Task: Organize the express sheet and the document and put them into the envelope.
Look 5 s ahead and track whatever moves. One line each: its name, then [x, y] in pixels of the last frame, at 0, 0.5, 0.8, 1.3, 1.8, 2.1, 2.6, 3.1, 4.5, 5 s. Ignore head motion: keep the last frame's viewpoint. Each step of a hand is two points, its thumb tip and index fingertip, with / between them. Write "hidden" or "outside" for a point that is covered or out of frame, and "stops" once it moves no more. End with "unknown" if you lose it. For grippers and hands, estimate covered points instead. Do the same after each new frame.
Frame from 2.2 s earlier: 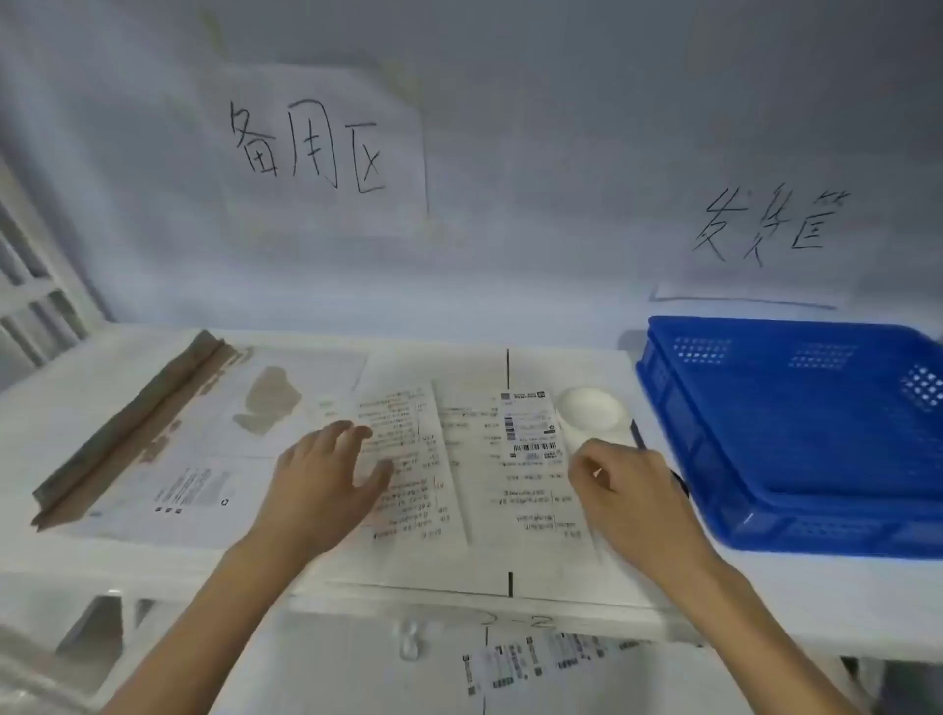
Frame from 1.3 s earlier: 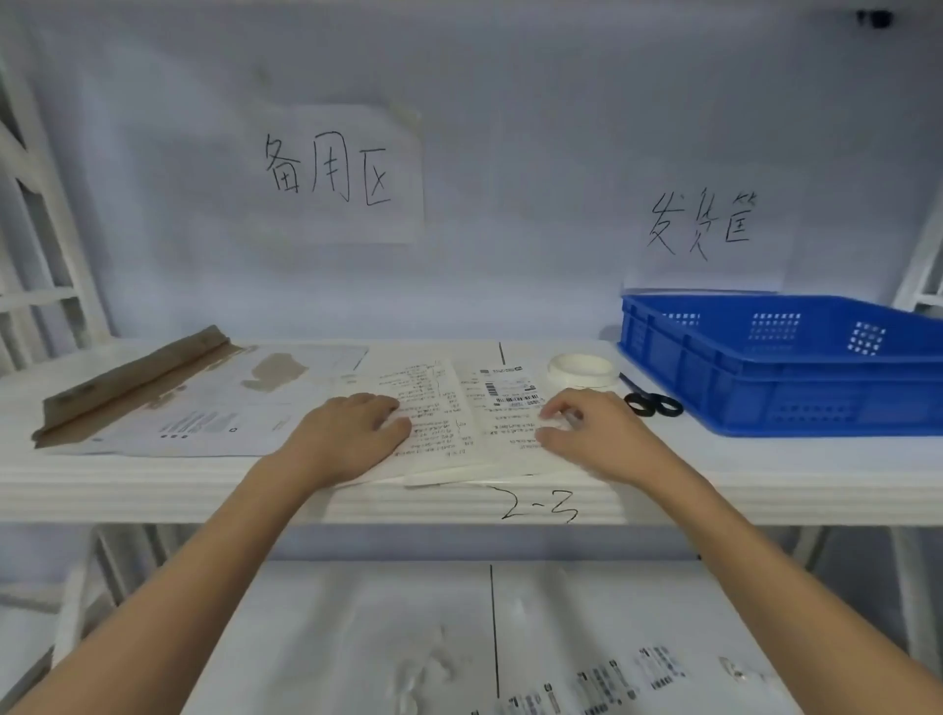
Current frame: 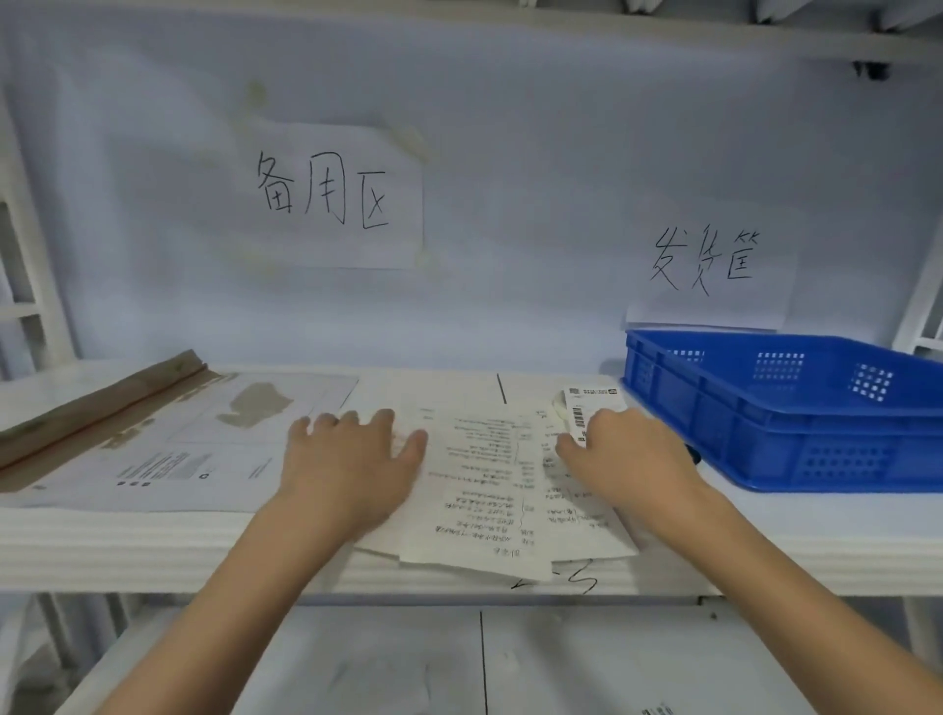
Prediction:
handwritten paper sheets: [479, 486] [431, 475] [422, 454] [458, 290] [460, 353] [473, 362] [538, 344] [487, 365] [438, 448] [426, 446]
white envelope with brown flap: [177, 435] [177, 435] [177, 435] [177, 435] [177, 435] [177, 435] [240, 461] [284, 553] [320, 569] [333, 559]
left hand: [424, 431]/[398, 421] [403, 430]/[388, 404] [383, 432]/[372, 363] [400, 331]/[405, 298] [405, 365]/[435, 346] [418, 394]/[444, 381] [294, 465]/[277, 460] [324, 467]/[325, 436] [368, 470]/[344, 440] [270, 488]/[262, 438]
right hand: [565, 428]/[601, 459] [499, 463]/[535, 470] [498, 464]/[525, 474] [490, 345]/[485, 317] [495, 344]/[486, 325] [496, 384]/[482, 376] [562, 366]/[554, 348] [516, 383]/[501, 367] [429, 453]/[417, 450] [438, 440]/[419, 440]

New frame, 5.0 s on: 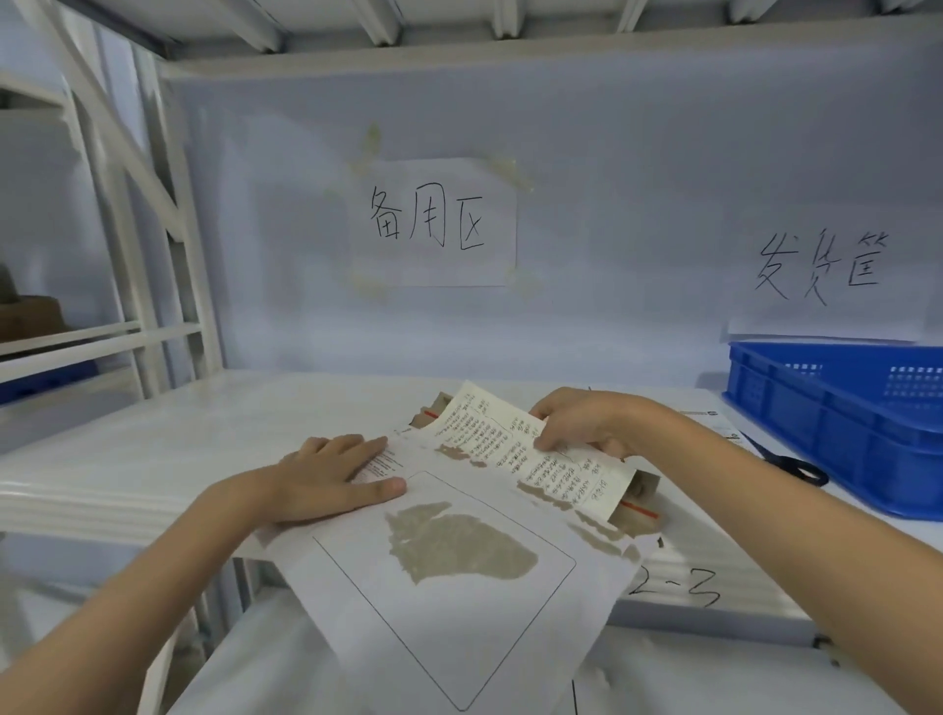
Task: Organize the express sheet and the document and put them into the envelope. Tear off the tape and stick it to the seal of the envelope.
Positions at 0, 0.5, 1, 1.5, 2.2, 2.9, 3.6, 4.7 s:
white envelope with brown flap: [449, 553] [445, 550] [443, 551] [477, 504] [496, 481] [498, 484] [498, 484] [478, 495]
printed express label: [707, 425] [707, 425] [707, 425] [714, 439] [712, 425] [633, 371] [679, 443] [690, 424]
white tape roll: hidden hidden hidden [675, 425] [675, 425] [675, 425] [694, 422] [609, 348]
left hand: [404, 483]/[386, 440] [410, 478]/[394, 428] [412, 484]/[397, 428] [428, 461]/[387, 445] [460, 435]/[425, 440] [511, 403]/[501, 375] [481, 464]/[467, 437] [480, 421]/[454, 448]
right hand: [546, 448]/[528, 447] [528, 453]/[505, 445] [505, 463]/[477, 470] [671, 403]/[698, 423] [698, 435]/[730, 439] [700, 361]/[667, 336] [749, 411]/[723, 412] [612, 337]/[605, 348]

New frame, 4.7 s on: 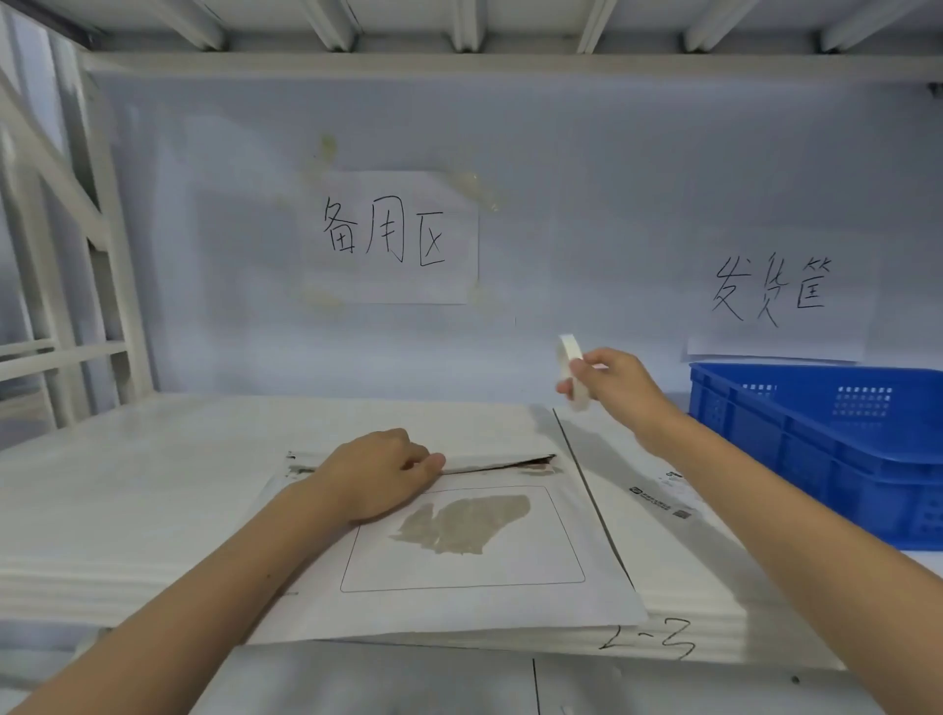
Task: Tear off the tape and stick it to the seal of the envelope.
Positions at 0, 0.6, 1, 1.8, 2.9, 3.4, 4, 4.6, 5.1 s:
white tape roll: [573, 372] [452, 412] [444, 416] [441, 413] [434, 414] [429, 414] [441, 393] [438, 395] [428, 366]
left hand: [438, 453]/[410, 482] [433, 414]/[431, 405] [443, 421]/[448, 388] [456, 435]/[443, 371] [399, 382]/[412, 393] [401, 388]/[416, 396] [420, 400]/[432, 382] [415, 388]/[422, 388] [365, 341]/[378, 350]
right hand: [576, 361]/[569, 372] [450, 402]/[439, 395] [447, 428]/[429, 392] [446, 387]/[422, 394] [452, 371]/[421, 384] [440, 391]/[415, 388] [443, 394]/[437, 366] [409, 435]/[423, 365] [441, 366]/[458, 378]

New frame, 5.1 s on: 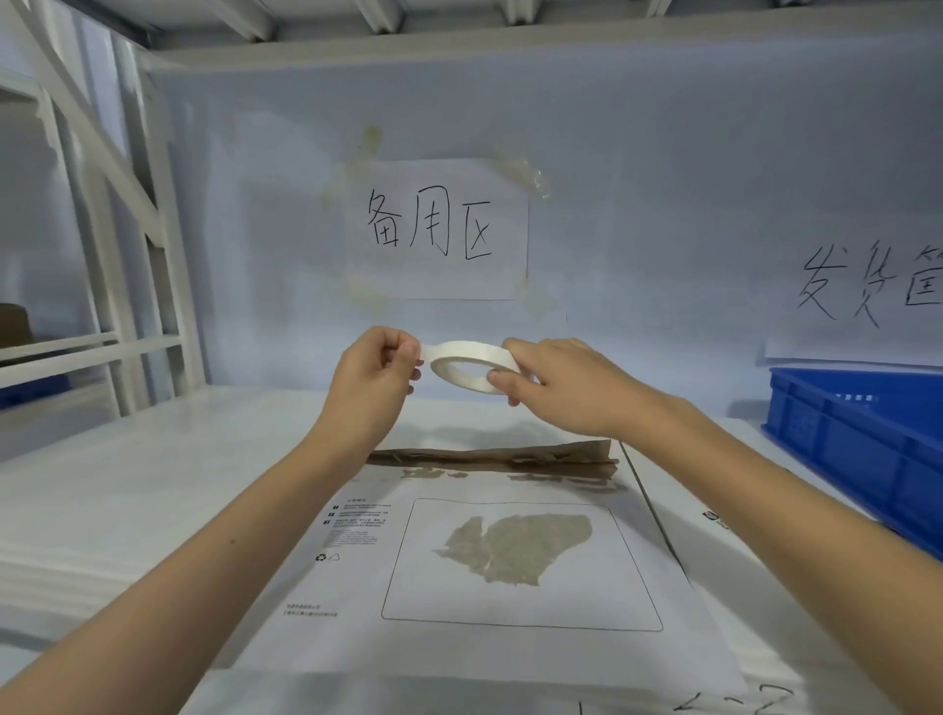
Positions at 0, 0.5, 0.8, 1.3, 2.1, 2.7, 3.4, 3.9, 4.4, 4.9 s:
white envelope with brown flap: [483, 560] [483, 560] [483, 560] [459, 575] [457, 578] [456, 574] [459, 577] [462, 579] [451, 586] [439, 593]
white tape roll: [474, 367] [493, 368] [503, 427] [464, 440] [437, 438] [430, 438] [429, 437] [426, 438] [451, 439] [536, 457]
left hand: [407, 339]/[420, 350] [356, 346]/[366, 346] [378, 410]/[385, 416] [338, 458]/[338, 466] [315, 473]/[316, 479] [309, 477]/[301, 482] [313, 481]/[325, 457] [364, 469]/[348, 431] stops
right hand: [489, 369]/[507, 381] [502, 347]/[519, 368] [503, 396]/[516, 410] [483, 393]/[483, 445] [449, 408]/[429, 400] [438, 410]/[424, 405] [431, 405]/[416, 403] [434, 427]/[423, 415] [480, 434]/[456, 430] [539, 439]/[512, 444]

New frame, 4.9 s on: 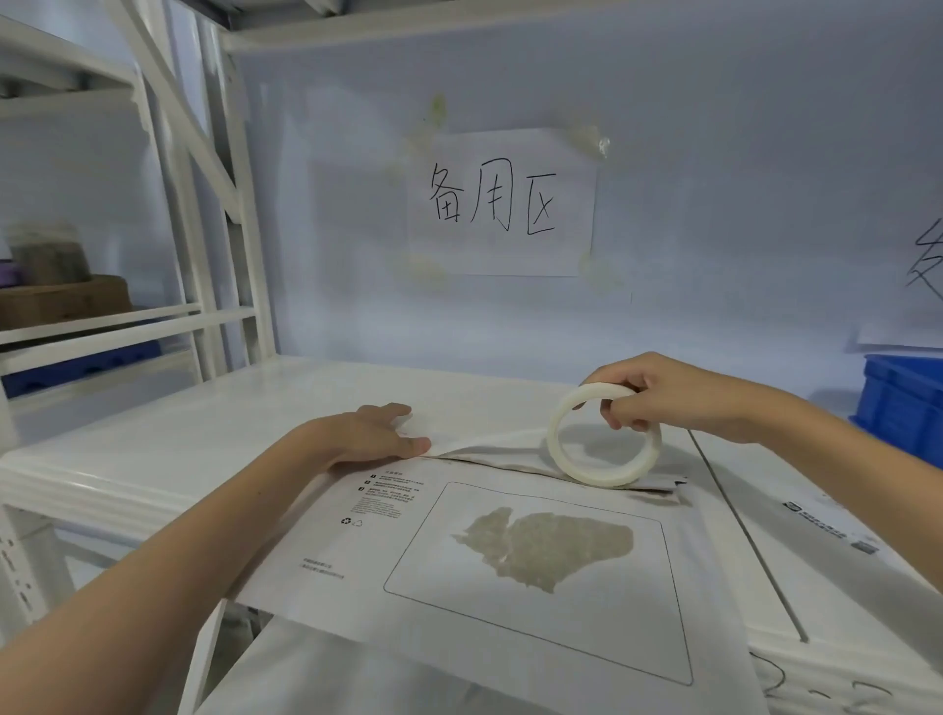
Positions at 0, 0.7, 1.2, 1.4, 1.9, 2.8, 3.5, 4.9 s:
white envelope with brown flap: [501, 560] [485, 563] [482, 561] [483, 557] [485, 554] [491, 549] [477, 536] [470, 531]
white tape roll: [604, 435] [613, 436] [611, 447] [607, 440] [648, 435] [659, 441] [688, 437] [731, 444]
left hand: [431, 439]/[412, 406] [482, 417]/[467, 400] [514, 452]/[482, 412] [513, 450]/[484, 413] [511, 450]/[484, 416] [553, 453]/[539, 423] [570, 458]/[557, 420] [653, 456]/[621, 417]
right hand: [607, 417]/[580, 420] [625, 375]/[594, 421] [623, 388]/[614, 451] [629, 383]/[634, 440] [640, 387]/[629, 417] [655, 388]/[642, 423] [668, 379]/[677, 422] [696, 382]/[719, 427]

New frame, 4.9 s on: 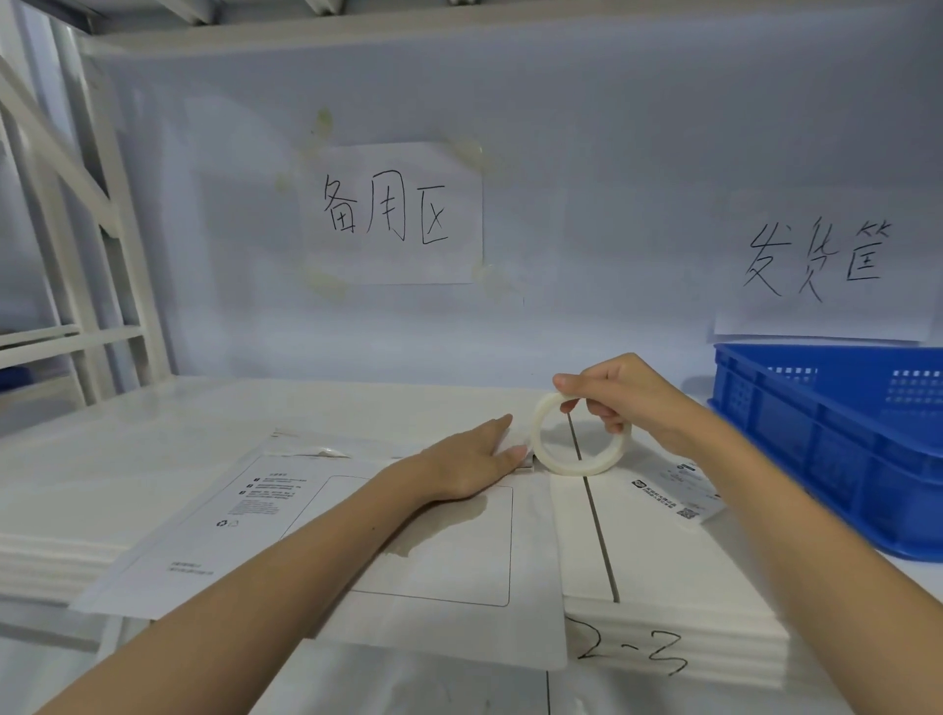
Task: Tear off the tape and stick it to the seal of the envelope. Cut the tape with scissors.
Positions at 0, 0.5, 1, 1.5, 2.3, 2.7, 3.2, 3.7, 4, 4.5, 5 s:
black-handled scissors: [780, 488] [780, 488] [780, 488] [752, 485] [743, 478] [743, 479] [747, 473] [577, 493] [566, 485] stops
left hand: [526, 449]/[506, 415] [525, 452]/[518, 418] [515, 365]/[530, 387] [553, 408]/[553, 415] [550, 408]/[548, 415] [549, 408]/[547, 413] [547, 404]/[544, 409] stops
right hand: [549, 377]/[570, 417] [555, 379]/[570, 414] [566, 370]/[569, 412] [776, 467]/[789, 475] [762, 497]/[784, 486] [742, 493]/[770, 481] [740, 491]/[736, 511] [553, 473]/[571, 515] [539, 465]/[558, 501] [532, 461]/[554, 503] [533, 465]/[554, 508]

